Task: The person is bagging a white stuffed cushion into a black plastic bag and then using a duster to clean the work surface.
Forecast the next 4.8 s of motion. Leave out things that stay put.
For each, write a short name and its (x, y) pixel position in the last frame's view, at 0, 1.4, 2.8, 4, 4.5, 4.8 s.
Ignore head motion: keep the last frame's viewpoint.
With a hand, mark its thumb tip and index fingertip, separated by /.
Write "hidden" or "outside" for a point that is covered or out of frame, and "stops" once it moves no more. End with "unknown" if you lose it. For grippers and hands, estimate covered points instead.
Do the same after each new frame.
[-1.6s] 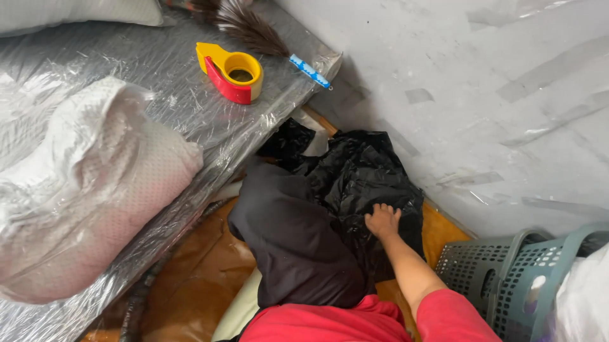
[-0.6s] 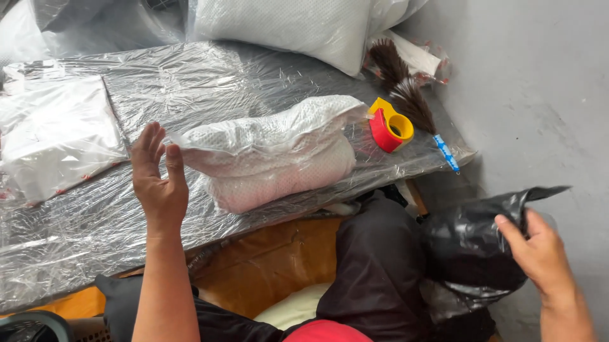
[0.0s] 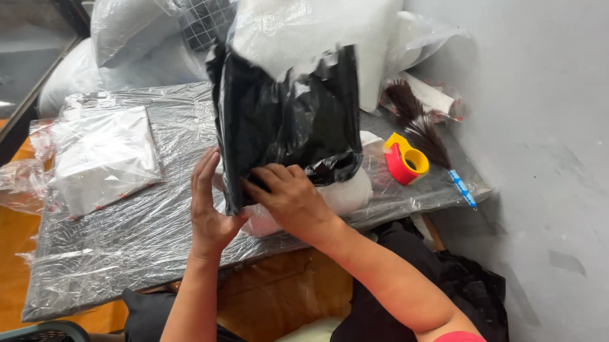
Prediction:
white rolled cushion in clear plastic: (333, 195) (333, 195) (304, 176) (306, 236) (300, 236) (298, 236)
black plastic bag: (288, 119) (207, 101) (201, 135) (207, 140) (206, 124) (213, 119)
left hand: (257, 212)/(220, 154) (233, 180)/(234, 184) (175, 170)/(173, 169) (219, 192)/(207, 187) (217, 185)/(211, 181) (225, 186)/(212, 177)
right hand: (257, 190)/(243, 182) (236, 198)/(225, 172) (314, 228)/(318, 149) (313, 198)/(297, 177) (289, 204)/(299, 175) (284, 203)/(308, 164)

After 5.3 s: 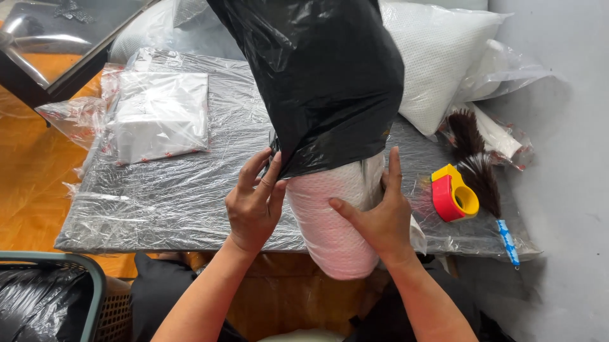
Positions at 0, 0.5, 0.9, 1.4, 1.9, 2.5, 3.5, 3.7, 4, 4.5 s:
white rolled cushion in clear plastic: (335, 211) (326, 201) (333, 207) (333, 213) (337, 215) (340, 216) (334, 218) (333, 220) stops
black plastic bag: (324, 81) (356, 77) (382, 79) (382, 89) (374, 95) (380, 92) (387, 90) (386, 94) (382, 98) (368, 102)
left hand: (286, 182)/(283, 151) (312, 175)/(264, 127) (328, 184)/(289, 132) (334, 192)/(288, 129) (336, 195)/(289, 133) (334, 203)/(288, 136) (339, 205)/(290, 138) (336, 206)/(288, 140) (333, 207)/(288, 145) (326, 208)/(285, 154)
right hand: (324, 201)/(397, 149) (308, 199)/(382, 162) (386, 175)/(405, 144) (362, 185)/(403, 140) (358, 189)/(396, 145) (426, 135)/(401, 116) (392, 146)/(369, 137) (388, 149)/(367, 142) (385, 154)/(365, 149) (380, 163)/(364, 160)

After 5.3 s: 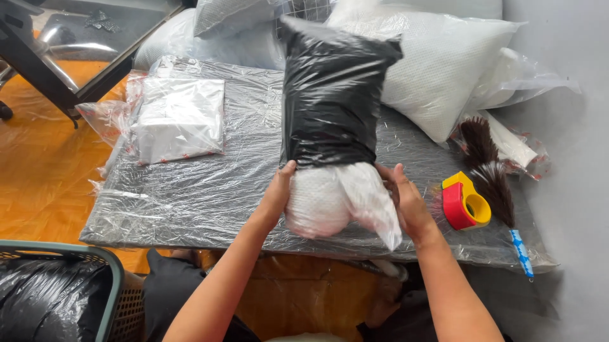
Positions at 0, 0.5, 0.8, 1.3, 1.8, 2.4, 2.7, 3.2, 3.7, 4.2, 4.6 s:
white rolled cushion in clear plastic: (331, 192) (330, 194) (333, 196) (333, 197) (334, 199) (332, 203) (333, 198) (334, 202) (333, 209) (337, 215) (336, 214)
black plastic bag: (333, 98) (321, 127) (333, 125) (336, 126) (338, 126) (335, 130) (337, 127) (338, 131) (338, 136) (344, 140) (342, 141)
left hand: (300, 158)/(294, 160) (302, 181)/(280, 184) (315, 187)/(290, 178) (318, 190)/(294, 167) (318, 193)/(297, 172) (319, 192)/(286, 170) (315, 181)/(293, 165) (313, 184)/(294, 170) (313, 193)/(301, 170) (317, 191)/(303, 177) (326, 213)/(294, 171)
right hand: (396, 167)/(369, 167) (387, 184)/(376, 172) (381, 194)/(372, 174) (376, 200)/(383, 171) (376, 200)/(378, 172) (371, 206)/(374, 186) (367, 204)/(376, 190) (362, 212)/(375, 196) (376, 197)/(370, 181) (397, 193)/(398, 184) (380, 210)/(374, 183)

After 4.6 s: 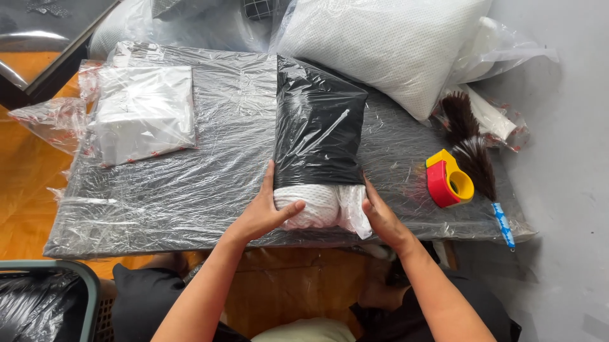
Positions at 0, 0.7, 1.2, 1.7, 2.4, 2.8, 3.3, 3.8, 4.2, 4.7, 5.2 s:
white rolled cushion in clear plastic: (318, 203) (318, 193) (333, 199) (335, 201) (339, 197) (339, 193) (333, 187) (331, 190) (332, 192) (359, 213) (389, 210)
black plastic bag: (319, 125) (317, 125) (319, 125) (321, 127) (319, 127) (313, 128) (310, 125) (310, 124) (308, 125) (326, 130) (344, 127)
left hand: (307, 204)/(271, 161) (305, 194)/(272, 169) (313, 197)/(303, 167) (312, 196)/(301, 175) (329, 207)/(310, 176) (318, 203)/(295, 174) (311, 194)/(287, 170) (336, 211)/(290, 172) (330, 194)/(292, 171) (330, 195)/(310, 169) (324, 178)/(312, 162)
right hand: (363, 197)/(355, 168) (331, 195)/(356, 182) (340, 193)/(362, 163) (357, 198)/(359, 171) (336, 202)/(353, 177) (340, 207)/(368, 164) (328, 195)/(344, 179) (325, 203)/(349, 170) (323, 199)/(345, 164) (328, 207)/(346, 180) (510, 330)/(508, 328)

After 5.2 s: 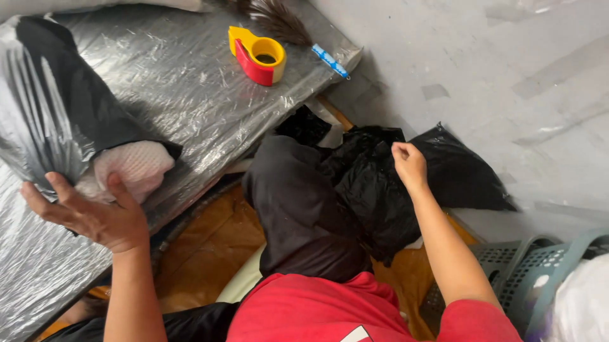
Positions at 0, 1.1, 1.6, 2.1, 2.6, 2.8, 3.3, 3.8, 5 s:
white rolled cushion in clear plastic: (128, 171) (114, 181) (90, 192) (58, 206) (14, 226) stops
black plastic bag: (62, 105) (21, 134) outside stops
black plastic bag: (457, 173) (408, 141) (112, 111) (34, 204) (149, 204) (135, 262) (130, 282) (130, 285) (222, 227)
left hand: (109, 170)/(55, 172) (135, 190)/(40, 185) (62, 251)/(35, 191) (8, 246)/outside (6, 315)/(122, 250) (42, 256)/(43, 208) (52, 293)/(34, 230) (17, 283)/(44, 272) (116, 248)/(159, 237)
right hand: (393, 150)/(392, 149) (425, 131)/(433, 124) (117, 262)/(116, 243) (161, 98)/(172, 77) (166, 103)/(159, 96) (135, 166)/(123, 158) (121, 189)/(111, 184) (122, 196)/(107, 194) (216, 114)/(215, 122)

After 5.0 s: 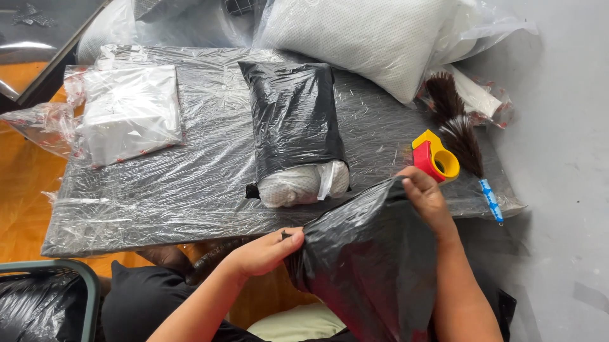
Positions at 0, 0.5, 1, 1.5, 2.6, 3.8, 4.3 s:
white rolled cushion in clear plastic: (302, 183) (302, 183) (302, 183) hidden hidden (307, 169) (306, 170)
black plastic bag: (295, 116) (295, 116) (295, 116) (295, 116) (295, 116) (307, 185) (306, 184)
black plastic bag: (371, 266) (339, 277) (352, 256) (330, 230) (321, 232) (388, 55) (365, 60)
left hand: (304, 226)/(324, 238) (272, 210)/(282, 213) (285, 195)/(293, 197) (260, 168)/(253, 173) (254, 168)/(258, 185) (234, 136)/(245, 142) (231, 139)/(232, 148)
right hand: (408, 183)/(399, 186) (362, 217)/(366, 232) (367, 183)/(353, 182) (354, 157)/(352, 161) (346, 168)/(342, 166) (390, 134)/(378, 139) (389, 139)/(375, 137)

